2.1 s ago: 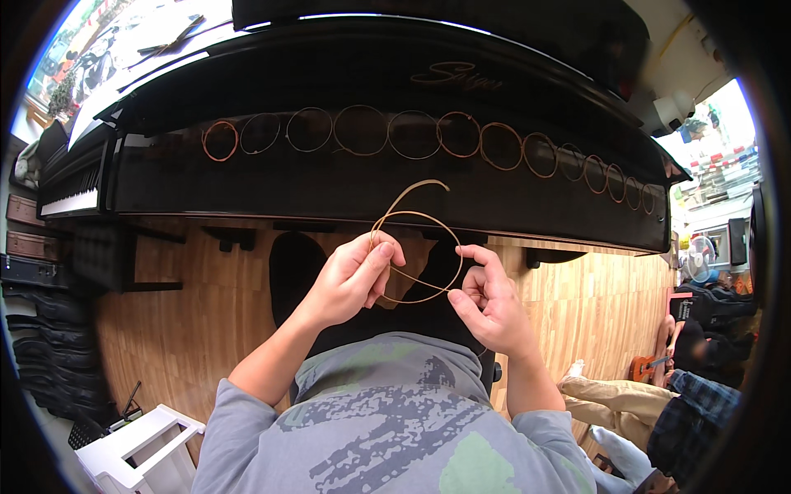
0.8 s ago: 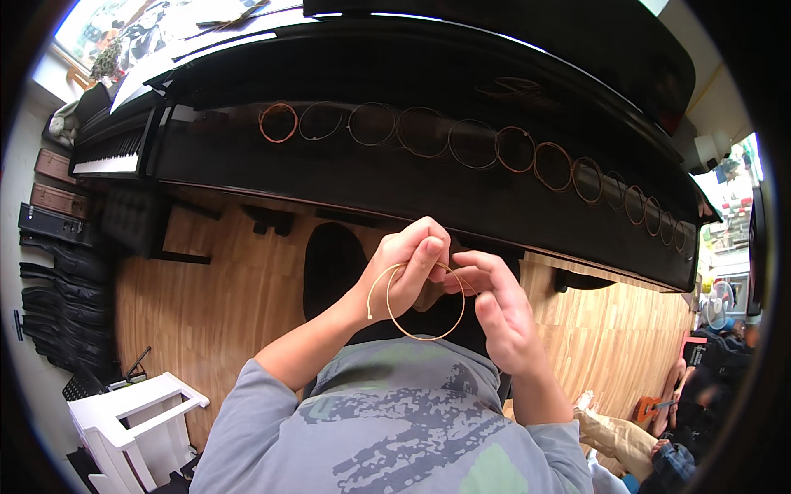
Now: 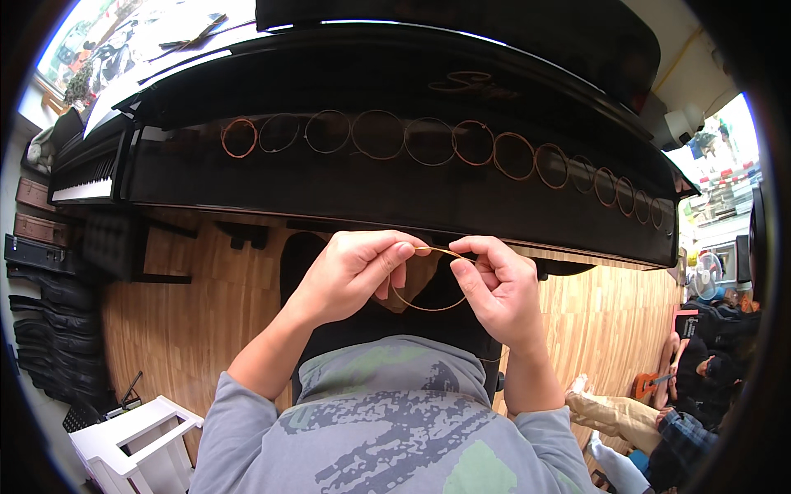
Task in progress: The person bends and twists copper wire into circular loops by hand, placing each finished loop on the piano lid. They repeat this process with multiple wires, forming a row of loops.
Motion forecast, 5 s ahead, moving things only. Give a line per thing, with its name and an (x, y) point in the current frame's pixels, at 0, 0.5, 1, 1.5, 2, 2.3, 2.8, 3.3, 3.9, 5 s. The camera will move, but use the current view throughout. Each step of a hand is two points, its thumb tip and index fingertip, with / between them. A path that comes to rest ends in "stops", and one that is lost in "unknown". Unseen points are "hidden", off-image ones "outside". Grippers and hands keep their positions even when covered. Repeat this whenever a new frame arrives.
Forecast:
golden wire with a ball end: (430, 274) (442, 263) (440, 255) (456, 221) (419, 245) (408, 246) (388, 231) (393, 240) (402, 237) (488, 269)
left hand: (410, 246)/(422, 254) (397, 239)/(420, 241) (399, 247)/(417, 224) (435, 274)/(439, 251) (441, 272)/(436, 265) (431, 266)/(428, 257) (413, 251)/(420, 239) (374, 247)/(388, 246) (351, 246)/(366, 256) (435, 270)/(452, 284)
right hand: (458, 263)/(459, 251) (474, 250)/(464, 257) (472, 241)/(462, 245) (474, 232)/(461, 228) (445, 267)/(434, 217) (447, 256)/(448, 229) (438, 268)/(431, 247) (419, 292)/(422, 272) (430, 296)/(421, 291) (529, 267)/(530, 225)

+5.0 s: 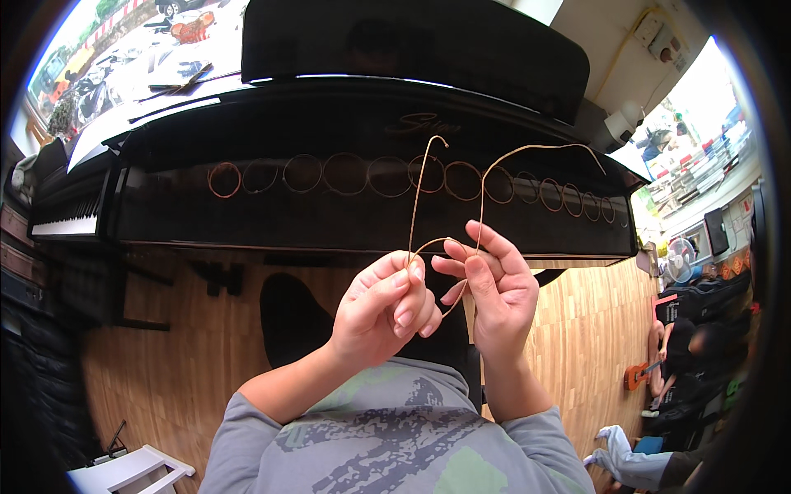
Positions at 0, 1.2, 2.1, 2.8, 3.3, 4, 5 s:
golden wire with a ball end: (442, 262) (383, 267) (348, 240) (344, 254) (357, 262) (356, 253) (318, 240)
left hand: (400, 267)/(414, 274) (371, 269)/(377, 284) (330, 258)/(347, 259) (297, 260)/(328, 284) (303, 252)/(330, 276) (324, 273)/(345, 285) (286, 250)/(292, 263)
right hand: (477, 256)/(474, 225) (412, 290)/(390, 261) (344, 341)/(355, 338) (380, 246)/(363, 243) (406, 240)/(383, 257) (399, 227)/(392, 253) (356, 285)/(351, 288)

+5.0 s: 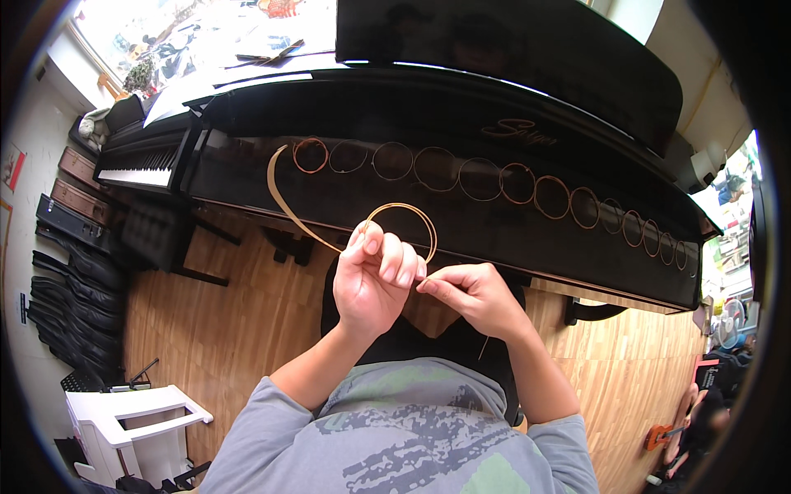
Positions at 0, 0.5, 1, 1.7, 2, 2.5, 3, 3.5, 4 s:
golden wire with a ball end: (400, 232) (431, 271) (430, 281) (425, 287) (424, 294) (432, 318) (448, 359) (436, 353) (415, 322)
left hand: (366, 236)/(370, 251) (399, 237)/(402, 269) (408, 251)/(404, 281) (369, 252)/(389, 285) (347, 250)/(392, 291) (425, 274)/(409, 305) (449, 325)/(427, 347) (431, 313)/(405, 333) (425, 291)/(397, 317)
right hand: (429, 284)/(423, 286) (458, 264)/(444, 273) (449, 285)/(448, 291) (439, 292)/(435, 299) (443, 301)/(437, 303) (628, 281)/(593, 226) (579, 257)/(509, 219) (439, 195)/(364, 201) (454, 328)/(446, 316)

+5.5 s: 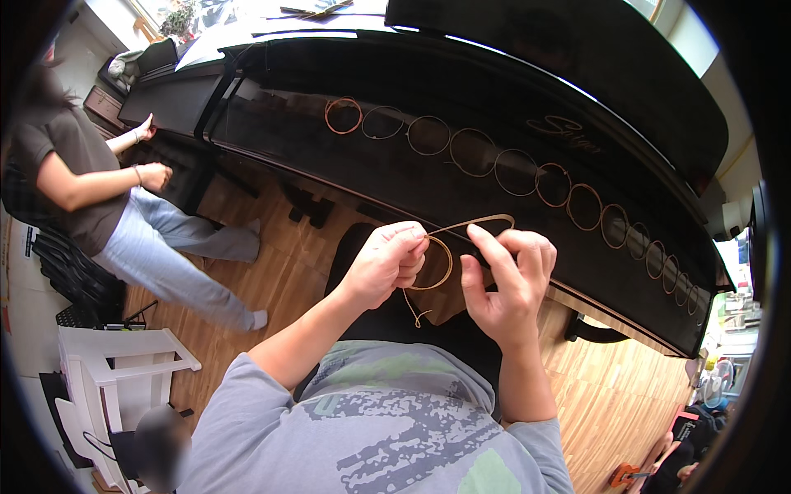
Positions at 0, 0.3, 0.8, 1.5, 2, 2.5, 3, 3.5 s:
golden wire with a ball end: (428, 261) (421, 283) (409, 287) (404, 339) (395, 333) (393, 289) (388, 189) (469, 286)
left hand: (423, 230)/(409, 254) (418, 251)/(412, 276) (404, 247)/(399, 276) (419, 332)/(401, 330) (411, 322)/(386, 325) (410, 274)/(379, 283) (387, 179)/(376, 192) (468, 253)/(444, 268)
right hand: (470, 254)/(478, 222) (443, 272)/(441, 256) (430, 267)/(418, 267) (335, 209)/(343, 172) (308, 159)/(311, 122) (298, 130)/(317, 92) (360, 120)/(369, 105) (503, 289)/(505, 273)

